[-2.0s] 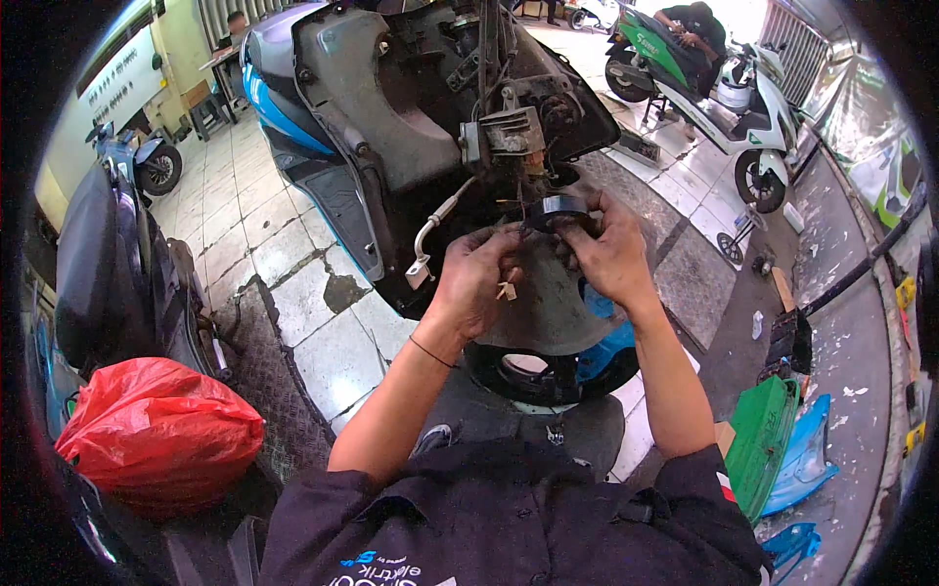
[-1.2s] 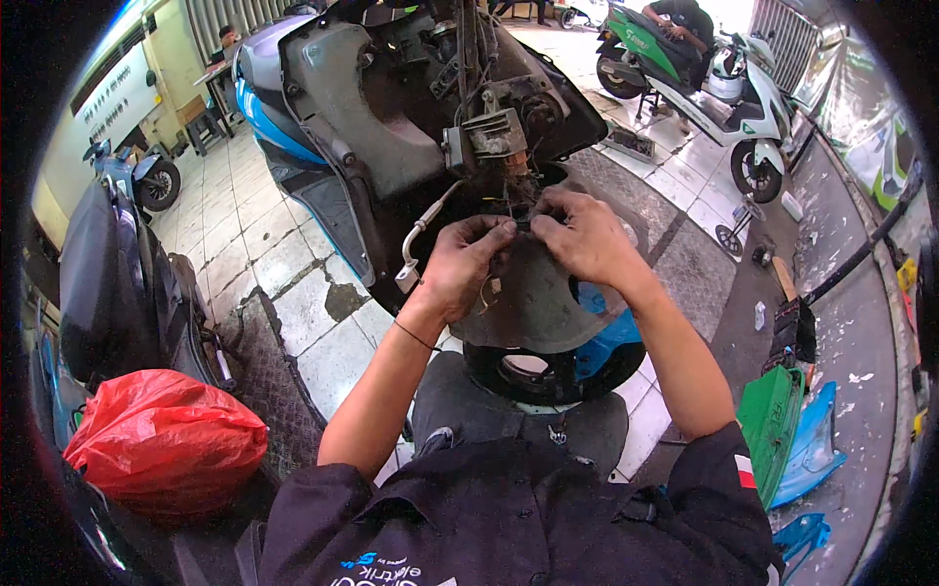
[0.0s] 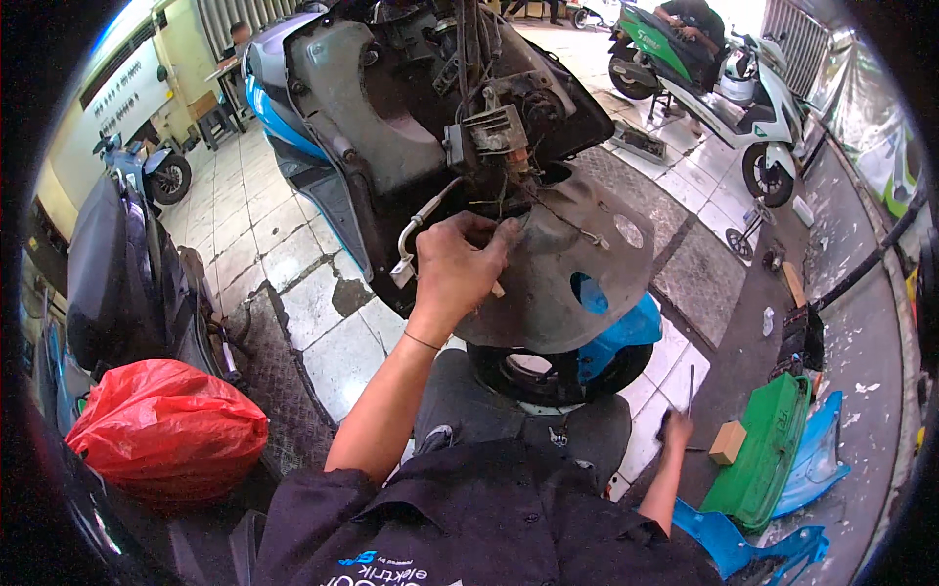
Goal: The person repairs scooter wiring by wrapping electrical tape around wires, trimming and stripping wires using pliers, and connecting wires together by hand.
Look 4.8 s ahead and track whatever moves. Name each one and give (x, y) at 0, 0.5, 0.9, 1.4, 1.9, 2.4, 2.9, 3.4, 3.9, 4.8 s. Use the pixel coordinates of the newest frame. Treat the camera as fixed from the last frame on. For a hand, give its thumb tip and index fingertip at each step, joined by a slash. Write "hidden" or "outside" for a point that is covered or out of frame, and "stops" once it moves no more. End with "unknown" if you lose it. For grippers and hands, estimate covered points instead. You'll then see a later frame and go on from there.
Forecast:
orange-handled cutting pliers: hidden hidden hidden (604, 493) (604, 493) (636, 454) (695, 361) (568, 257) (555, 243) (612, 261)
thin wire lead with white connector: (502, 249) (499, 248) (503, 234) (497, 227) (475, 250) (505, 240) (525, 219) (533, 213) (527, 211) (530, 223)
left hand: (504, 222)/(495, 232) (514, 213)/(509, 228) (511, 217)/(501, 224) (506, 194)/(510, 183) (491, 212)/(492, 206) (517, 199)/(523, 201) (520, 223)/(529, 213) (529, 216)/(533, 208) (526, 214)/(527, 205) (523, 223)/(523, 214)
right hand: (677, 402)/(670, 410) (644, 421)/(663, 420) (558, 250)/(564, 237) (677, 394)/(678, 393) (582, 497)/(594, 491) (598, 491)/(599, 495) (681, 407)/(689, 345) (565, 297)/(576, 245) (559, 281)/(574, 241) (598, 282)/(597, 272)

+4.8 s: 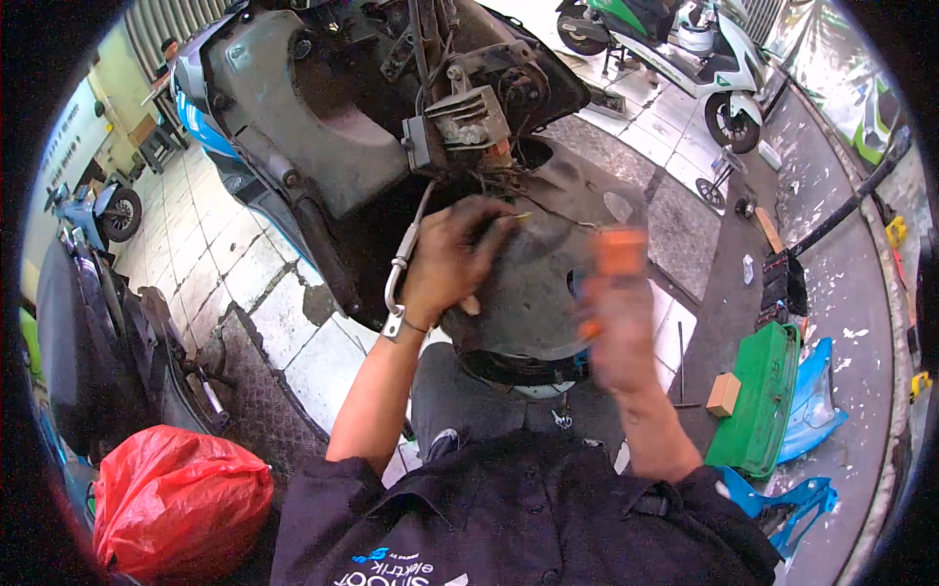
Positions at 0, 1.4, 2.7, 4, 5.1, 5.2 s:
orange-handled cutting pliers: (616, 261) (588, 270) (561, 245) (570, 261) (574, 287) (578, 293)
thin wire lead with white connector: (514, 218) (513, 204) (514, 200) (508, 207) (538, 243) (543, 250)
cable with silver metal end bracket: (399, 265) (399, 265) (399, 265) (399, 265) (522, 273) (511, 270)
left hand: (506, 220)/(505, 209) (508, 206)/(504, 196) (505, 204)/(504, 196) (501, 211)/(499, 203) (523, 255)/(533, 235) (524, 254)/(536, 234)
right hand: (602, 283)/(597, 268) (590, 284)/(614, 252) (556, 301)/(571, 249) (575, 307)/(583, 278) (572, 320)/(569, 317) (581, 327)/(575, 311)

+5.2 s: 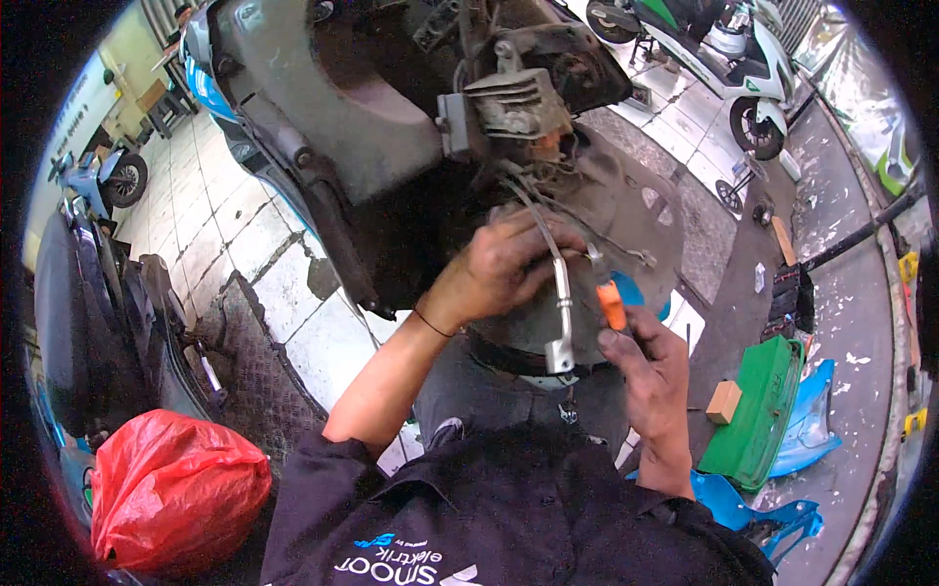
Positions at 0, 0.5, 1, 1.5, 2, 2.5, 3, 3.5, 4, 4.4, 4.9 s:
orange-handled cutting pliers: (610, 303) (704, 368) (607, 291) (598, 276) (848, 338) (671, 412) (703, 362) (602, 271) (595, 262) (595, 266) (740, 379)
thin wire lead with white connector: (580, 253) (574, 234) (572, 226) (566, 224) (531, 239) (549, 220) (556, 215) (562, 216) (558, 214) (561, 221) (565, 223)
cable with silver metal end bracket: (562, 290) (459, 285) (469, 286) (473, 282) (505, 284) (465, 276) (466, 278) (458, 280) (457, 278) (477, 281) (460, 269)
left hand: (558, 256)/(574, 236) (557, 238)/(562, 225) (552, 229)/(554, 217) (555, 237)/(554, 221) (530, 244)/(532, 229) (547, 218)/(543, 212) (553, 218)/(550, 208) (552, 220)/(553, 208) (551, 220)/(549, 208) (554, 227)/(551, 216) (547, 224)/(548, 217)
right hand: (611, 340)/(605, 320) (691, 380)/(697, 347) (585, 352)/(604, 307) (595, 326)/(603, 291) (832, 287)/(815, 284) (670, 398)/(669, 404) (692, 377)/(694, 360) (597, 313)/(611, 272) (594, 297)/(618, 265) (604, 308)/(600, 248) (746, 373)/(754, 339)

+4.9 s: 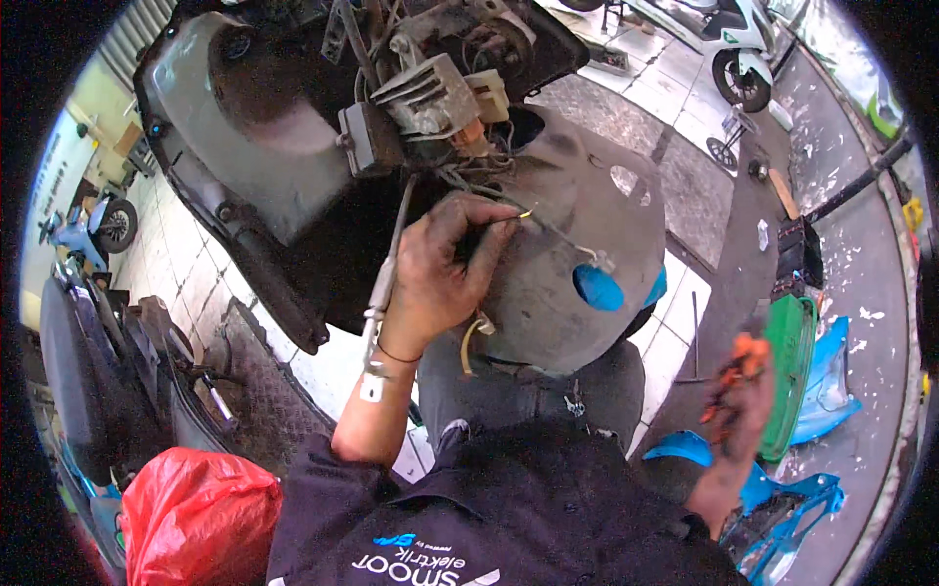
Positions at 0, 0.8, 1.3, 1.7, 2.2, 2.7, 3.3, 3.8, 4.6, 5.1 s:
orange-handled cutting pliers: (742, 365) (556, 271) (558, 272) (571, 255) (594, 260) (560, 261) (532, 259) (533, 256) (574, 294) (724, 357)
thin wire lead with white connector: (519, 217) (508, 209) (504, 206) (504, 206) (504, 203) (504, 204) (496, 203) (488, 203) (527, 234) (529, 217)
cable with silver metal end bracket: (377, 305) (397, 304) (401, 303) (402, 297) (397, 295) (398, 295) (400, 291) (399, 291) (453, 313) (421, 312)
left hand: (499, 222)/(500, 213) (493, 215)/(493, 206) (492, 212)/(492, 204) (496, 213)/(494, 203) (498, 210)/(491, 201) (496, 206)/(494, 197) (486, 210)/(487, 201) (481, 206)/(482, 198) (512, 239)/(518, 223) (516, 224)/(519, 218)
right hand: (749, 359)/(756, 317) (563, 312)/(588, 283) (568, 321)/(584, 281) (578, 305)/(604, 289) (598, 302)/(626, 303) (566, 305)/(586, 277) (539, 319)/(551, 261) (549, 319)/(560, 253) (580, 355)/(572, 325) (706, 374)/(727, 316)

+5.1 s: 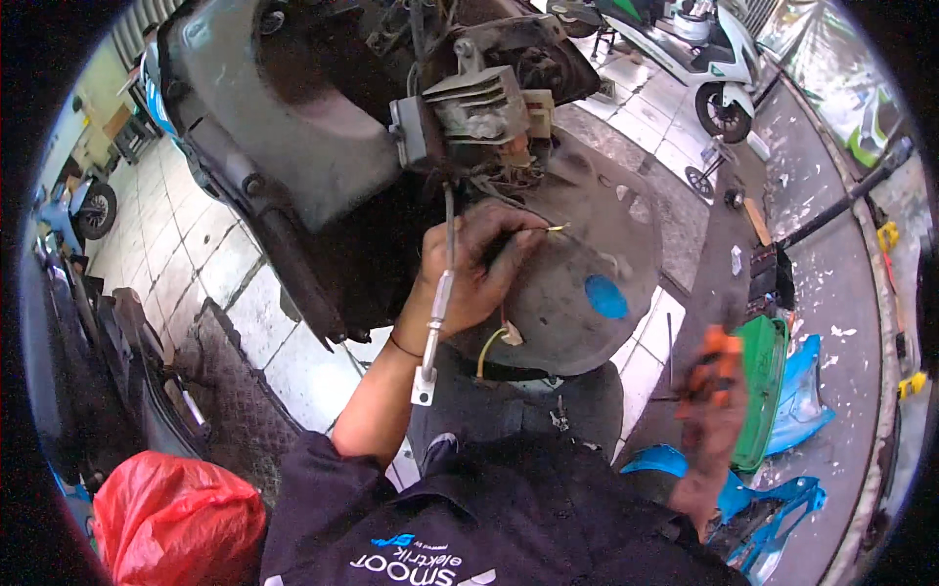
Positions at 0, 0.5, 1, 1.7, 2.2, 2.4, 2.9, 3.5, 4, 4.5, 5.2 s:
orange-handled cutting pliers: (714, 363) (582, 292) (556, 285) (858, 347) hidden hidden hidden hidden hidden hidden hidden
thin wire lead with white connector: (547, 230) (532, 222) (524, 218) (508, 233) (516, 222) (519, 224) (527, 229) (520, 221) (519, 222) (517, 222) (500, 221)
cable with silver metal end bracket: (437, 316) (431, 312) (429, 310) (441, 312) (414, 300) (409, 305) stops
left hand: (535, 236)/(537, 230) (521, 226)/(518, 218) (514, 223)/(513, 215) (493, 229)/(493, 222) (507, 223)/(507, 213) (511, 228)/(508, 217) (516, 223)/(510, 217) (512, 221)/(509, 213) (510, 221)/(507, 212) (509, 220)/(506, 208) (486, 210)/(490, 204)
right hand: (700, 379)/(716, 328) (577, 361)/(591, 301) (562, 355)/(576, 302) (855, 312)/(858, 284) (620, 401)/(623, 416) (635, 392)/(644, 388) (552, 253)/(564, 218) (538, 245)/(549, 215) (534, 240)/(545, 220) (539, 232)/(546, 221) (526, 239)/(530, 217)

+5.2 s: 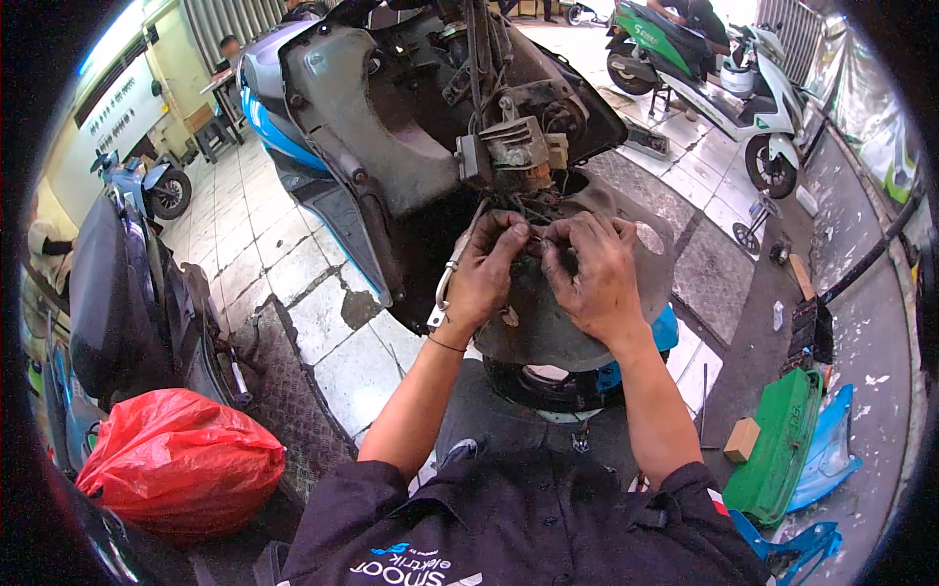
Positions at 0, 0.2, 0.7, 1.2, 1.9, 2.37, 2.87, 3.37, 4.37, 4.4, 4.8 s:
thin wire lead with white connector: (533, 233) (531, 227) (541, 227) (533, 216) (527, 222) (529, 219) (537, 217) (545, 211) (514, 219) (514, 219) (530, 225)
left hand: (522, 223)/(527, 221) (521, 224)/(523, 217) (533, 228)/(533, 221) (524, 225)/(524, 211) (511, 234)/(503, 223) (519, 225)/(510, 211) (538, 230)/(509, 210) (531, 223)/(521, 197) (491, 259)/(499, 222) (493, 258)/(502, 224) (514, 233)/(502, 241)
right hand: (551, 247)/(555, 231) (551, 248)/(555, 224) (561, 244)/(565, 230) (541, 219)/(542, 208) (548, 231)/(540, 208) (551, 227)/(545, 214) (556, 224)/(558, 207) (555, 220)/(548, 206) (531, 223)/(525, 218) (533, 224)/(527, 218) (544, 241)/(536, 231)

